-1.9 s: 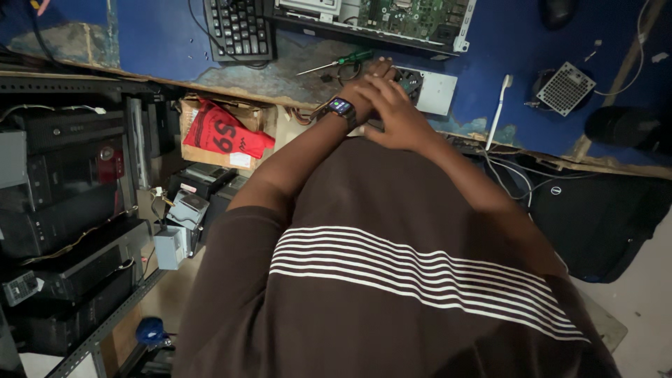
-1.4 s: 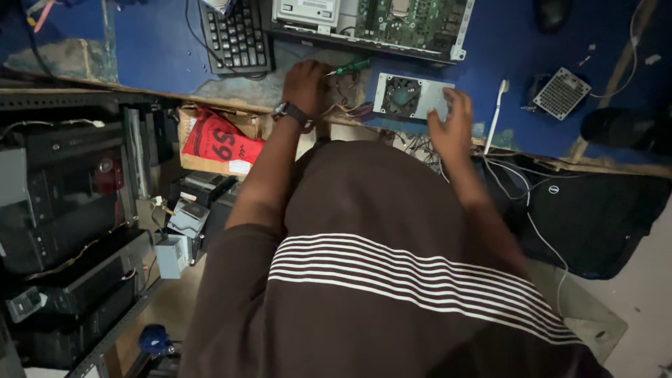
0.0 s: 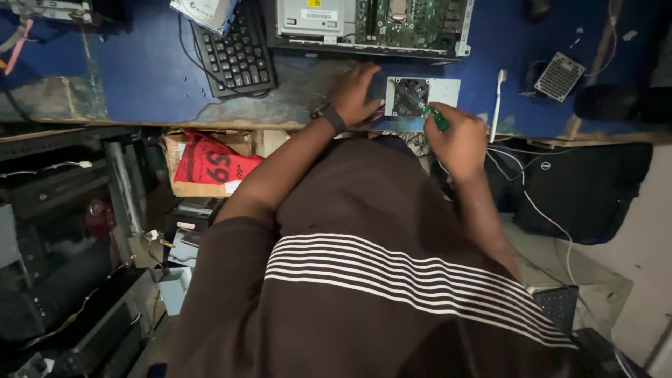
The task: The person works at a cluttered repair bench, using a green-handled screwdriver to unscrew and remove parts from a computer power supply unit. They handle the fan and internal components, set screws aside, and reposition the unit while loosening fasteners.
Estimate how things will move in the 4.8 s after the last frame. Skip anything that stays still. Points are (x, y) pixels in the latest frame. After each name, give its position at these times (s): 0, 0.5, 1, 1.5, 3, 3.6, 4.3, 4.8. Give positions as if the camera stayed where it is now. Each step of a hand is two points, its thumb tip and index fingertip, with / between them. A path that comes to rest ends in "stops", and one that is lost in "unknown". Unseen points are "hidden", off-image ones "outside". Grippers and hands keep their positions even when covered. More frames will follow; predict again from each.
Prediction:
green-handled screwdriver: (427, 109) (416, 102) (409, 98) (404, 99) (402, 76) (413, 70) (471, 71) (489, 86)
left hand: (383, 102)/(380, 66) (383, 115)/(387, 74) (376, 113)/(381, 71) (372, 113)/(378, 70) (400, 78)/(402, 66) (398, 74)/(398, 53) (373, 82)/(379, 71) (372, 78)/(370, 74)
right hand: (427, 119)/(431, 103) (422, 112)/(426, 97) (417, 109)/(422, 93) (412, 108)/(415, 94) (405, 57)/(422, 56) (404, 79)/(402, 47) (451, 77)/(443, 62) (471, 93)/(472, 76)

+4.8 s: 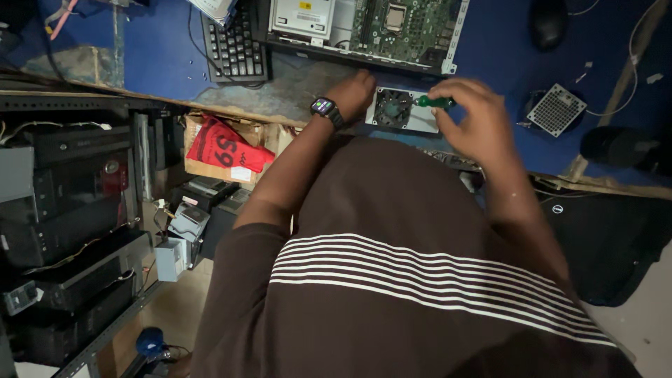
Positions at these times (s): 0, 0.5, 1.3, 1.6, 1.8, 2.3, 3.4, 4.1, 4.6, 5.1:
green-handled screwdriver: (424, 102) (423, 111) (422, 126) (421, 128) (421, 129) (413, 129) (389, 135) (392, 129) (399, 112) (385, 121)
left hand: (370, 90)/(369, 85) (363, 99)/(368, 90) (363, 98)/(367, 91) (366, 91)/(369, 84) (371, 91)/(369, 82) (371, 94)/(374, 83) (377, 96)/(377, 88) (342, 86)/(341, 82) (193, 79)/(189, 77) (188, 79)/(186, 80)
right hand: (435, 111)/(434, 95) (434, 120)/(434, 104) (433, 134)/(433, 118) (431, 136)/(430, 121) (430, 137)/(431, 121) (427, 135)/(427, 119) (400, 145)/(403, 131) (407, 141)/(417, 127) (408, 122)/(418, 106) (390, 129)/(400, 116)

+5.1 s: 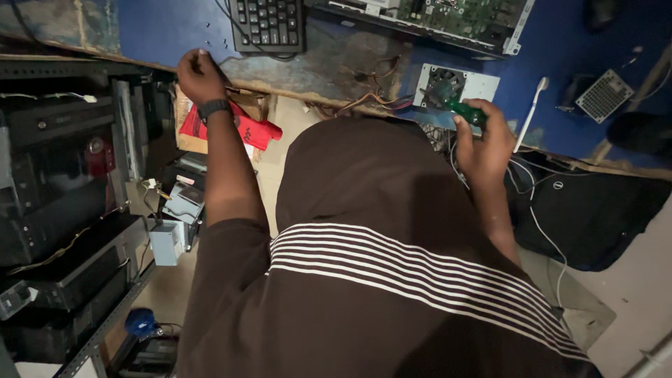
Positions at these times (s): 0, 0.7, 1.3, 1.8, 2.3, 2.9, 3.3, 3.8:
green-handled screwdriver: (454, 106) (443, 117) (437, 118) (455, 87) (437, 89) (431, 81) (435, 83) (441, 85)
left hand: (200, 45)/(197, 46) (200, 57)/(187, 50) (424, 105)/(437, 94) (428, 91)/(431, 85) (419, 87)/(429, 77) (423, 86)/(424, 80) (434, 99)/(443, 73) (444, 94)/(450, 62)
right hand: (458, 115)/(473, 102) (449, 133)/(446, 115) (441, 129)/(444, 121) (449, 84)/(450, 85) (455, 72)/(455, 103) (436, 60)/(434, 80) (444, 70)/(439, 82) (457, 99)/(445, 83)

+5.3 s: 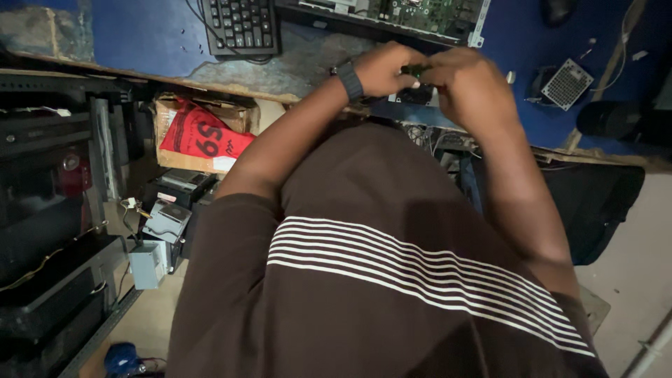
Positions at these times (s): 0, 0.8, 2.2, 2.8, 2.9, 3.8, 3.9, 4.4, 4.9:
green-handled screwdriver: (413, 71) (414, 71) (418, 80) (425, 71) (428, 73) (461, 109) (462, 110) (480, 103) (496, 111)
left hand: (419, 88)/(430, 66) (417, 86)/(425, 65) (408, 84)/(416, 71) (393, 87)/(398, 79) (393, 84)/(398, 78) (399, 79)/(397, 72) (397, 71)/(393, 64) (189, 54)/(189, 55) (157, 48)/(153, 41)
right hand: (435, 89)/(425, 74) (432, 82)/(424, 65) (419, 91)/(418, 70) (423, 80)/(424, 58) (425, 80)/(427, 53) (470, 111)/(490, 85) (473, 112)/(494, 89) (519, 93)/(515, 93) (537, 104)/(529, 104)

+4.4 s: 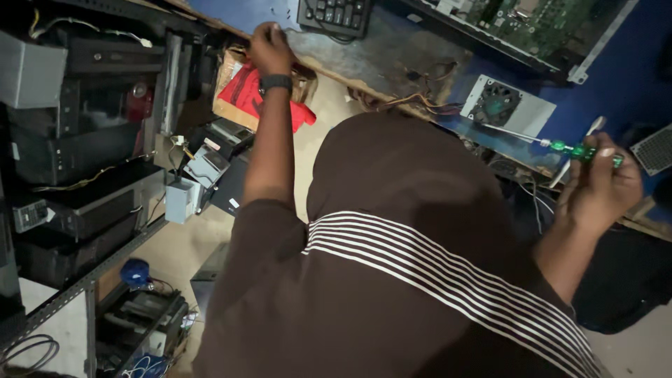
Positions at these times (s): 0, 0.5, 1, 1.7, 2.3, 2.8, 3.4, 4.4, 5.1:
green-handled screwdriver: (559, 146) (573, 159) (620, 168) (568, 127) (567, 123) (567, 122) (540, 110) (557, 86) (564, 87)
left hand: (275, 18)/(274, 18) (247, 4)/outside (247, 13)/outside (442, 94)/(448, 82) (496, 115)/(509, 103) (506, 106)/(516, 103) (509, 104)/(510, 101) (520, 96)/(519, 90) (543, 101)/(549, 79)
right hand: (608, 148)/(603, 146) (623, 166)/(613, 162) (659, 189)/(663, 182) (567, 135)/(586, 126) (567, 128)/(587, 119) (561, 127)/(581, 116) (560, 96)/(538, 119) (540, 81)/(558, 90) (562, 96)/(574, 86)

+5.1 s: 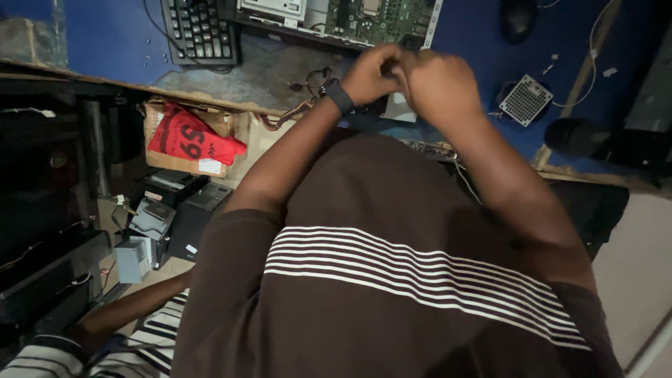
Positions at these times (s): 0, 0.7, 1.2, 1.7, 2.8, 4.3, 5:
green-handled screwdriver: (397, 69) (405, 72) (406, 72) (408, 82) (417, 76) (429, 86) (438, 103)
left hand: (405, 86)/(402, 66) (412, 85)/(415, 63) (414, 91)/(414, 65) (408, 93)/(417, 73) (412, 90)/(419, 74) (153, 65)/(147, 60) (171, 68)/(164, 63)
right hand: (398, 78)/(406, 67) (412, 85)/(410, 63) (410, 88)/(414, 69) (410, 96)/(408, 73) (414, 84)/(423, 60) (451, 89)/(458, 77) (453, 110)/(462, 100)

